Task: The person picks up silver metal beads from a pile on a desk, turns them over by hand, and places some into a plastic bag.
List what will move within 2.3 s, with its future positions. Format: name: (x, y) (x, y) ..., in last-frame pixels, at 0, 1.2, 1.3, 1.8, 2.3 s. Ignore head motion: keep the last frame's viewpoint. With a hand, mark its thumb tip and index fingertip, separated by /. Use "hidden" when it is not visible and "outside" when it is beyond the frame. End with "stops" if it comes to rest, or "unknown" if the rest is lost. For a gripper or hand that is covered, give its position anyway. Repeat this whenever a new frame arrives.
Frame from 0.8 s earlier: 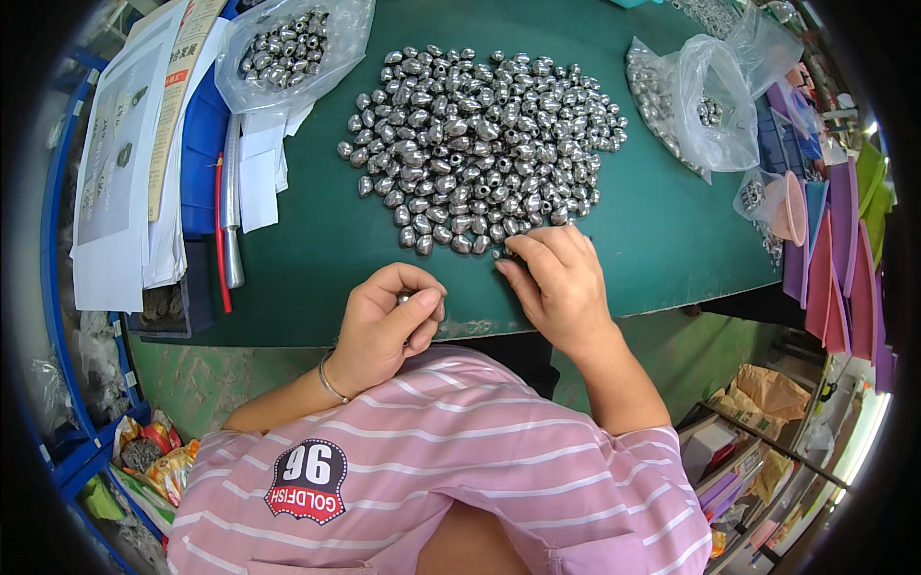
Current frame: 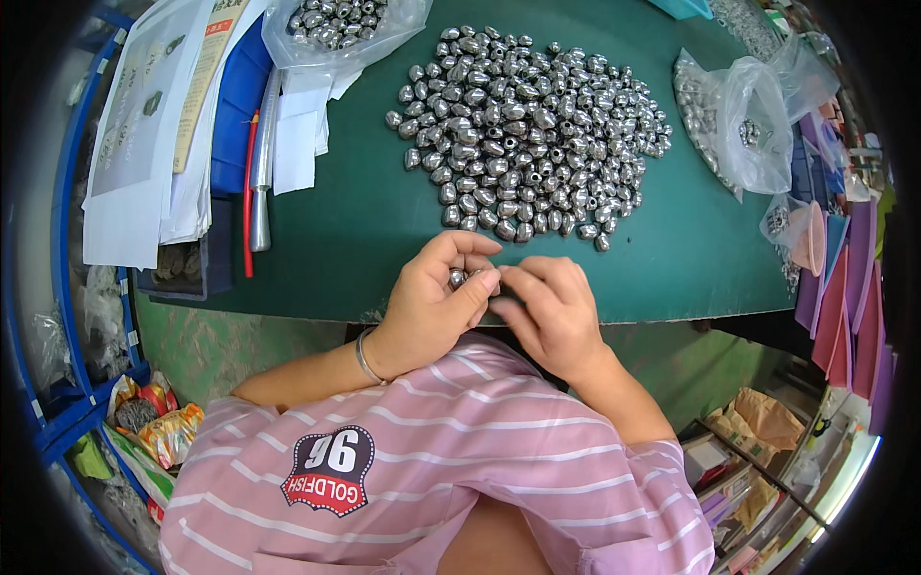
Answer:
handful of silver beads: (459, 277) (458, 278) (460, 278) (462, 275) (500, 271)
silver metal bead: (497, 286) (688, 217) (725, 202) hidden hidden
silver metal bead: (602, 241) (602, 241) (602, 241) (603, 246) (575, 276)
left hand: (492, 277)/(496, 251) (485, 282)/(494, 266) (485, 283)/(494, 266) (489, 280)/(495, 271) (538, 272)/(541, 269)
right hand: (505, 297)/(509, 272) (683, 219)/(698, 211) (716, 204)/(729, 196) (596, 258)/(605, 238) (555, 289)/(601, 258)

